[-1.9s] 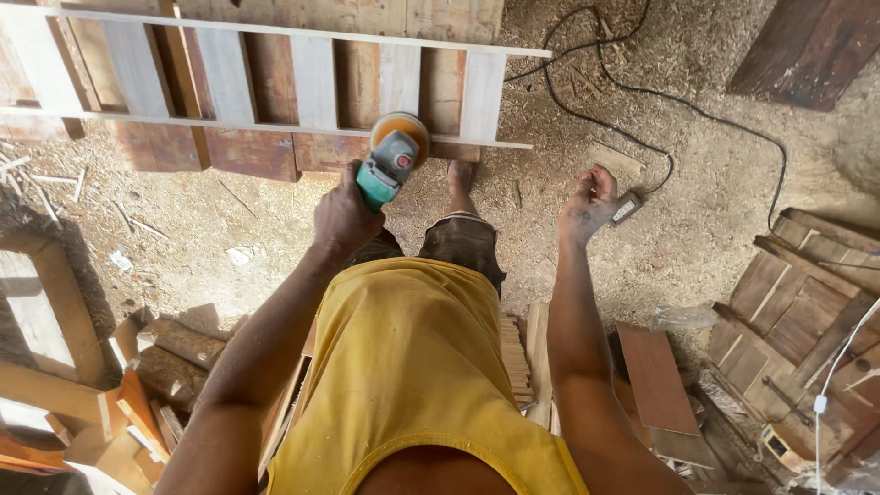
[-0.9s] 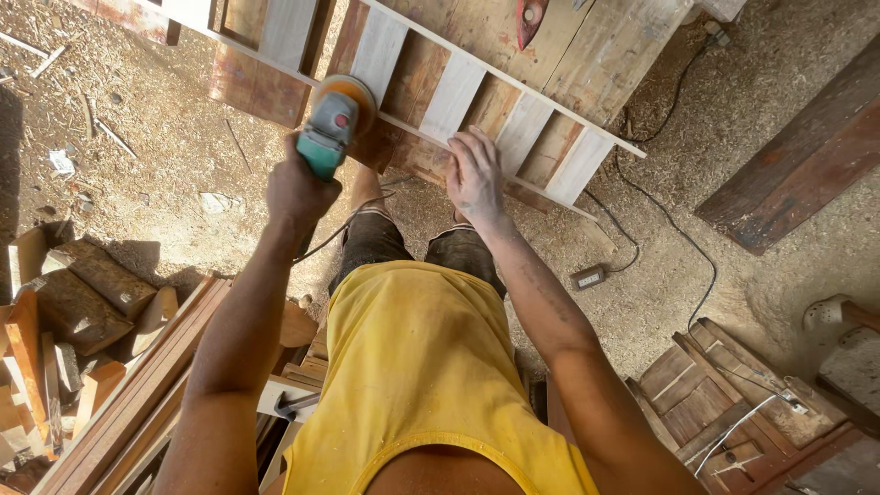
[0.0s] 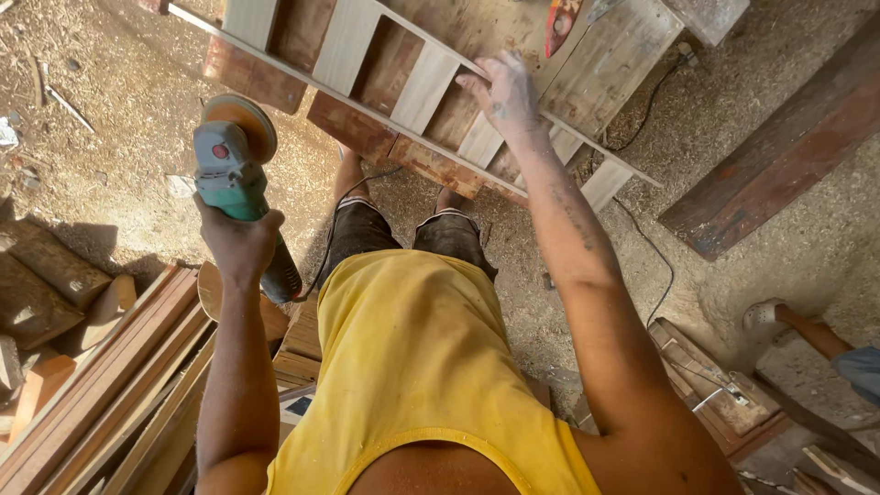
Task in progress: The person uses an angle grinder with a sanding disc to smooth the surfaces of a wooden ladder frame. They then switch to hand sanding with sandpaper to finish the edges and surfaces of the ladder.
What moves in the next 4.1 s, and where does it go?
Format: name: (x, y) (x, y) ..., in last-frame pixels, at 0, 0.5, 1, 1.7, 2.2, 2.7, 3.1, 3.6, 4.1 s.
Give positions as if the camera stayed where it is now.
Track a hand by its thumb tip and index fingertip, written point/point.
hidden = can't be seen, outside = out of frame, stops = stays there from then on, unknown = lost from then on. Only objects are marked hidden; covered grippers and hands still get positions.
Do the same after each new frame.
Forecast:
green angle grinder with sanding disc: (235, 186) (446, 163) (564, 184) (582, 184) (575, 192) (540, 157) (520, 162) (519, 149) (536, 168)
pale wooden ladder frame: (385, 69) (446, 100) (454, 92) (471, 102) (475, 102) (469, 98) (457, 88) stops
left hand: (275, 208)/(223, 177) (430, 198)/(429, 148) (534, 198)/(563, 160) (551, 195)/(586, 160) (541, 198)/(573, 171) (509, 170)/(543, 138) (487, 168)/(524, 139) (487, 156)/(522, 123) (504, 185)/(531, 147)
right hand: (455, 78)/(480, 69) (594, 234)/(613, 225) (585, 232)/(589, 219) (586, 228)/(591, 216) (585, 228)/(592, 216) (585, 229)/(593, 217) (589, 230)/(598, 218) (588, 229)/(602, 217) (576, 233)/(589, 221)

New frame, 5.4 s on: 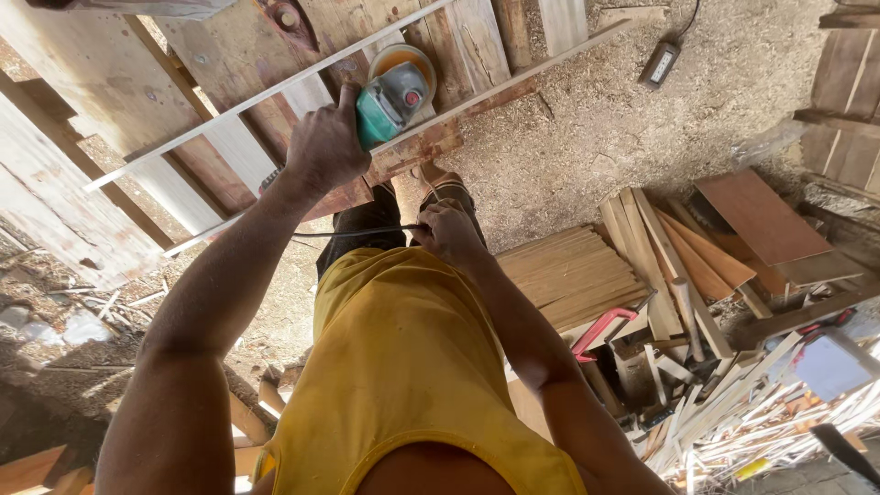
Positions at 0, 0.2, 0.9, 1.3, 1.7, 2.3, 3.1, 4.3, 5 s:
green angle grinder with sanding disc: (381, 110) (385, 96) (388, 119) (299, 155) (298, 149) (302, 153) (219, 200) (157, 212) (121, 220)
left hand: (357, 147)/(353, 89) (378, 137)/(353, 76) (361, 144)/(363, 80) (289, 180)/(279, 121) (267, 176)/(277, 116) (274, 174)/(283, 118) (202, 217)/(203, 167) (139, 233)/(148, 182) (104, 245)/(105, 194)
right hand: (412, 231)/(422, 227) (406, 238)/(414, 231) (375, 240)/(386, 245) (327, 261)/(338, 254) (309, 264)/(321, 257) (312, 266)/(320, 260) (262, 295)/(270, 284) (226, 301)/(232, 293) (187, 318)/(199, 305)

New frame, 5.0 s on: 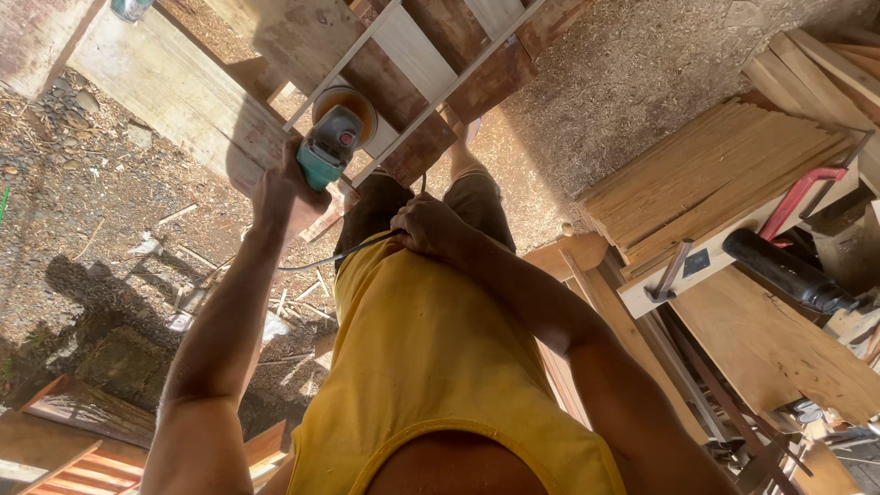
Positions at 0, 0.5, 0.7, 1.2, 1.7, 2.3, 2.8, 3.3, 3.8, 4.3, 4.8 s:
green angle grinder with sanding disc: (325, 157) (339, 162) (358, 135) (688, 45) outside outside outside outside stops
scuffed blue scraper blade: (696, 263) (696, 263) (696, 263) (696, 263) (696, 263) (696, 263) (696, 263) (696, 263) (696, 263) (700, 256) (704, 244)
left hand: (312, 191)/(302, 142) (329, 201)/(314, 151) (358, 172)/(330, 131) (655, 80)/(654, 32) outside outside (662, 71)/(632, 82) outside (727, 46)/(717, 28) (747, 123)/(736, 100) (792, 158)/(783, 131)
right hand: (392, 245)/(396, 233) (407, 240)/(408, 233) (434, 221)/(436, 215) (558, 179)/(553, 143) (749, 18)/outside outside outside outside (680, 218)/(678, 235) (686, 235)/(684, 268) (692, 240)/(688, 242)

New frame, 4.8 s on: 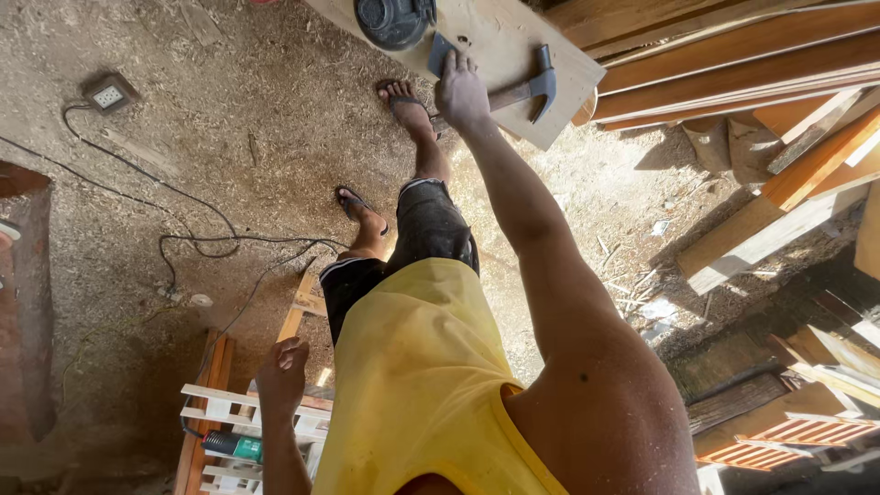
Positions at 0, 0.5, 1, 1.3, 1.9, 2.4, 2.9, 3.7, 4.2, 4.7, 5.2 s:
scuffed blue scraper blade: (441, 55) (383, 153) (284, 291) (330, 307) (181, 384) (149, 407) (308, 283) (402, 156) (329, 242) (270, 366) (214, 382)
left hand: (305, 339)/(297, 334) (358, 265)/(299, 223) (356, 314)/(252, 218) (374, 323)/(309, 257) (230, 424)/(176, 338) (192, 443)/(155, 359) (327, 329)/(287, 234) (402, 201)/(370, 145) (315, 234)/(305, 224) (244, 336)/(251, 336) (243, 383)/(174, 376)
right hand: (445, 69)/(453, 52) (399, 167)/(389, 150) (350, 315)/(299, 252) (356, 340)/(316, 267) (256, 396)/(197, 290) (225, 423)/(170, 317) (339, 340)/(310, 260) (402, 214)/(400, 141) (341, 196)/(351, 207) (277, 332)/(272, 322) (230, 336)/(237, 331)

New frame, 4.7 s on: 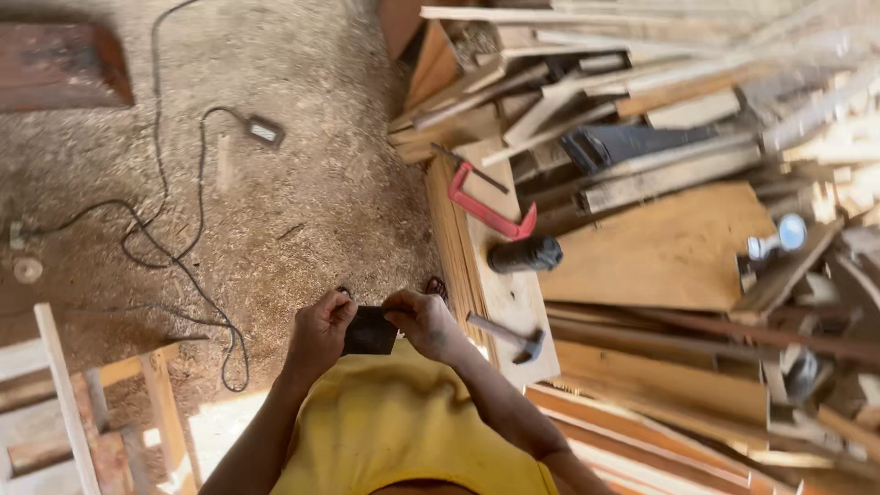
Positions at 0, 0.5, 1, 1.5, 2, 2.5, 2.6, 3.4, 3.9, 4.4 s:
scuffed blue scraper blade: (369, 330) (306, 306) (265, 313) (221, 370) (242, 352) (258, 357) (256, 359) (281, 332) (244, 295) (136, 353)
black scraper blade: hidden hidden hidden hidden hidden hidden hidden (329, 328) (310, 261) (241, 292)
left hand: (354, 302)/(349, 308) (309, 330)/(271, 281) (278, 351)/(217, 298) (237, 408)/(219, 335) (251, 400)/(254, 344) (255, 405)/(268, 333) (255, 407)/(267, 330) (275, 369)/(302, 321) (238, 308)/(219, 289) (150, 348)/(132, 346)
right hand: (390, 316)/(388, 309) (338, 295)/(342, 297) (303, 299)/(309, 306) (215, 399)/(218, 325) (253, 375)/(253, 316) (254, 382)/(269, 317) (254, 388)/(263, 321) (353, 330)/(329, 300) (319, 276)/(305, 258) (254, 292)/(240, 287)

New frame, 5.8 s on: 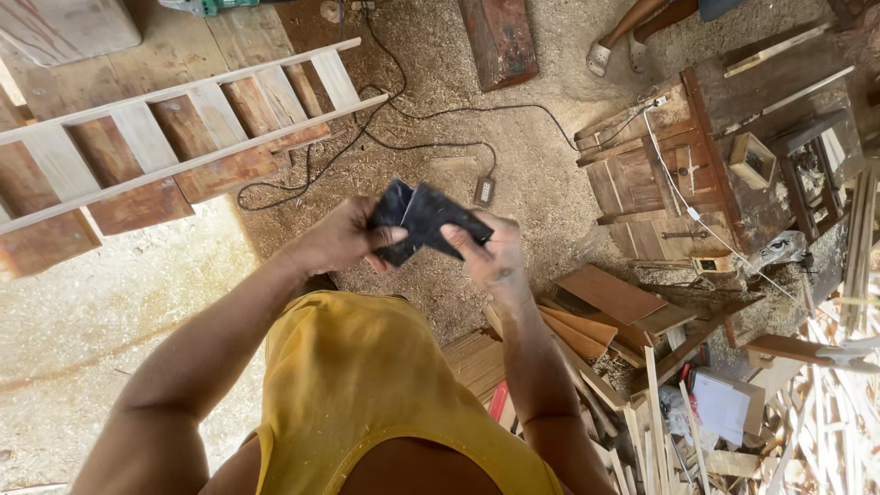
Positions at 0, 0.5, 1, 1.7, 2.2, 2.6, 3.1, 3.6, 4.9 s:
scuffed blue scraper blade: (392, 213) (306, 162) (418, 131) (549, 56) outside outside outside outside outside
black scraper blade: (445, 221) (388, 199) (425, 183) (501, 65) outside outside outside outside outside
left hand: (400, 234)/(402, 233) (290, 129)/(310, 149) (405, 95)/(423, 120) (506, 25)/(527, 61) outside outside outside outside outside
right hand: (453, 231)/(450, 227) (398, 184)/(392, 174) (444, 130)/(442, 130) (568, 38)/(570, 43) outside outside outside outside outside

